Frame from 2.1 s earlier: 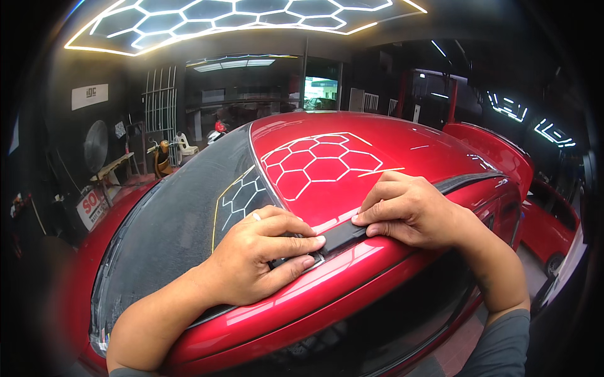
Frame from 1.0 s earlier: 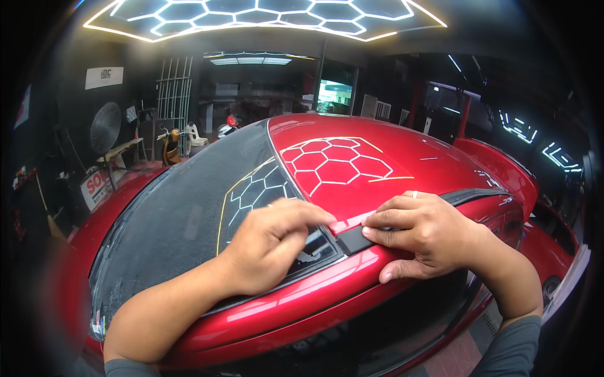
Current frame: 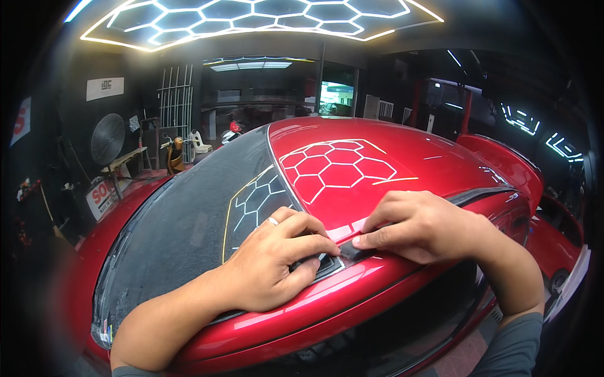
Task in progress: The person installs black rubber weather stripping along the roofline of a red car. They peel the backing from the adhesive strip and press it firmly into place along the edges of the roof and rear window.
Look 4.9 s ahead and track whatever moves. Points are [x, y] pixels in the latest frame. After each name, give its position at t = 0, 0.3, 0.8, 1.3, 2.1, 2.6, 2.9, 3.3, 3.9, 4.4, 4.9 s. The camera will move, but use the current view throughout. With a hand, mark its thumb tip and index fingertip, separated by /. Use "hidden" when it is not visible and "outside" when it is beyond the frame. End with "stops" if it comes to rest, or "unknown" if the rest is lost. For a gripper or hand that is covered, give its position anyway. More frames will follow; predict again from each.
long black rubber weather strip: [455, 200] [455, 202] [454, 202] [450, 204] [449, 204] [445, 205] [440, 206] [446, 203] [453, 193] [450, 195] [460, 198]
right hand: [387, 248]/[359, 242] [390, 241]/[372, 233] [384, 237]/[361, 228] [385, 249]/[364, 248] [383, 253]/[361, 256] [380, 255]/[362, 258] [377, 258]/[358, 255] [373, 261]/[348, 247] [379, 253]/[353, 246] [373, 260]/[349, 258] [401, 248]/[382, 223]

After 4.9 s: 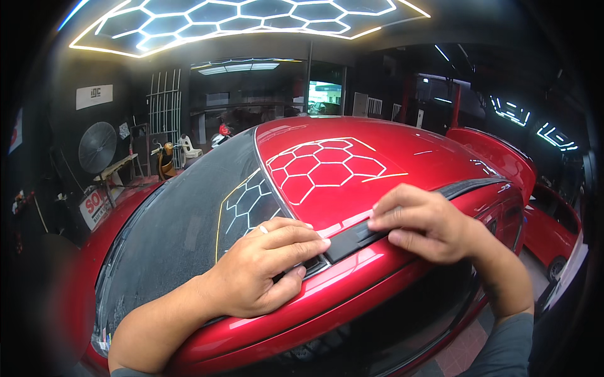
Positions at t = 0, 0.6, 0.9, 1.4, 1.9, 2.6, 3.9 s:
long black rubber weather strip: [445, 192] [440, 199] [464, 192] [460, 198] [442, 200] [448, 198] [443, 186]
left hand: [298, 274]/[327, 249] [325, 305]/[336, 259] [364, 291]/[359, 241] [380, 290]/[370, 231] [423, 261]/[403, 205] [425, 250]/[412, 212] [388, 257]/[363, 227]
right hand: [387, 245]/[367, 220] [357, 306]/[358, 248] [406, 251]/[415, 205] [389, 258]/[398, 217] [444, 211]/[444, 190] [425, 222]/[423, 212] [407, 242]/[405, 218]

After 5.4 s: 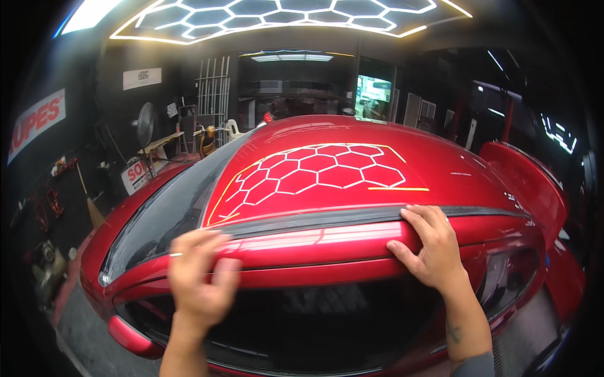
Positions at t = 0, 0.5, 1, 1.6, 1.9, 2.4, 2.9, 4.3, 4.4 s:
long black rubber weather strip: [377, 213] [426, 216] [428, 218] [455, 219] [453, 223] [441, 226] [466, 243] [477, 243] [477, 243]
left hand: [233, 264]/[224, 240] [368, 256]/[364, 223] [413, 254]/[409, 220] [447, 264]/[439, 224] [449, 261]/[437, 228] [463, 265]/[460, 227] [455, 284]/[449, 240] [497, 276]/[493, 247] [498, 276]/[495, 248]
right hand: [389, 247]/[407, 215] [377, 246]/[386, 233] [429, 233]/[434, 226] [463, 234]/[465, 223] [454, 235]/[459, 229] [474, 238]/[469, 228] [475, 252]/[472, 242] [508, 252]/[508, 246] [506, 252]/[506, 246]

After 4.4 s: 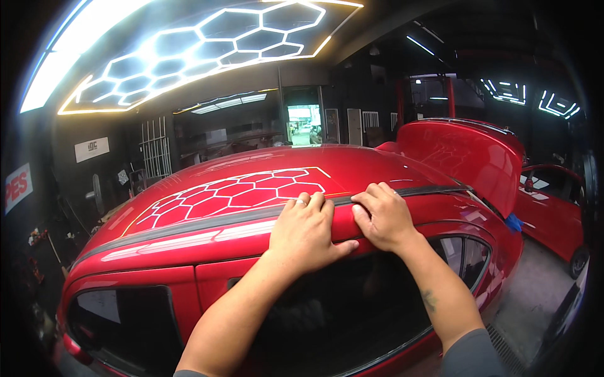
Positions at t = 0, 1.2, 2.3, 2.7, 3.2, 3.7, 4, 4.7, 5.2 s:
long black rubber weather strip: [279, 210] [411, 201] [438, 198] [450, 196] [452, 201] [446, 209] [448, 209] [450, 203] [457, 199]
left hand: [352, 244]/[326, 208] [414, 234]/[399, 203] [443, 222]/[433, 204] [451, 206]/[444, 196] [453, 208]/[453, 203] [454, 208]/[451, 206] [455, 210]/[452, 206] [461, 211]/[455, 198] [467, 213]/[465, 209]
right hand: [356, 208]/[359, 202] [423, 210]/[425, 205] [470, 206]/[461, 200] [474, 206]/[466, 197] [471, 207]/[469, 200] [472, 207]/[468, 205] [471, 210]/[468, 207] [468, 212]/[460, 200] [470, 215]/[464, 209]

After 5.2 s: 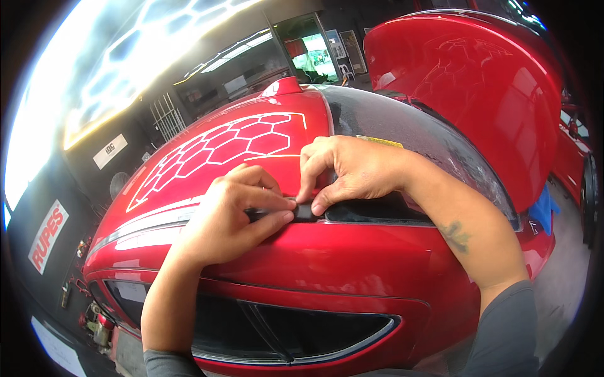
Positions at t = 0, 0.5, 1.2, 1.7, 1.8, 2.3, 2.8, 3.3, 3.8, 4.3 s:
long black rubber weather strip: [193, 214] [182, 210] [182, 208] [169, 210] [167, 211] [155, 217] [154, 222] [178, 206] [159, 214] [129, 223]
left hand: [287, 220]/[290, 207] [297, 246]/[285, 206] [322, 295]/[292, 204] [247, 271]/[204, 209] [249, 261]/[205, 211] [269, 255]/[242, 210] [269, 254]/[235, 206] [151, 232]/[145, 215] [163, 228]/[153, 213] [206, 225]/[190, 200]
right hand: [316, 219]/[300, 204] [323, 203]/[293, 198] [353, 240]/[314, 184] [323, 247]/[303, 201] [318, 263]/[301, 209] [278, 253]/[260, 210] [311, 252]/[296, 208] [368, 249]/[356, 182] [327, 249]/[316, 192] [276, 249]/[254, 203]

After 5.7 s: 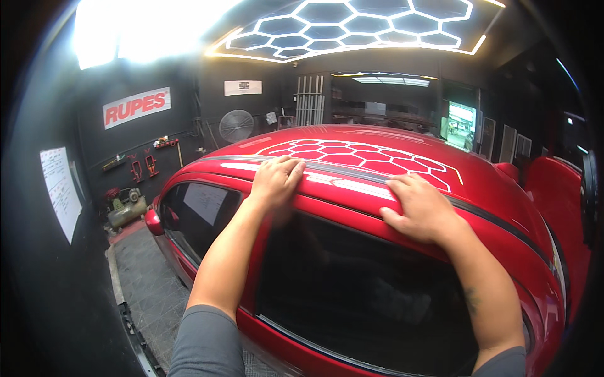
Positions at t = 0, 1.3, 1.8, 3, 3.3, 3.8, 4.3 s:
long black rubber weather strip: [335, 170] [399, 190] [399, 190] [399, 190] [399, 190] hidden hidden
left hand: [301, 164]/[300, 162] [195, 172]/[199, 170] [220, 178]/[224, 171] [513, 274]/[509, 250] [550, 330]/[554, 319] unknown
right hand: [384, 210]/[392, 185] [278, 195]/[298, 168] outside unknown

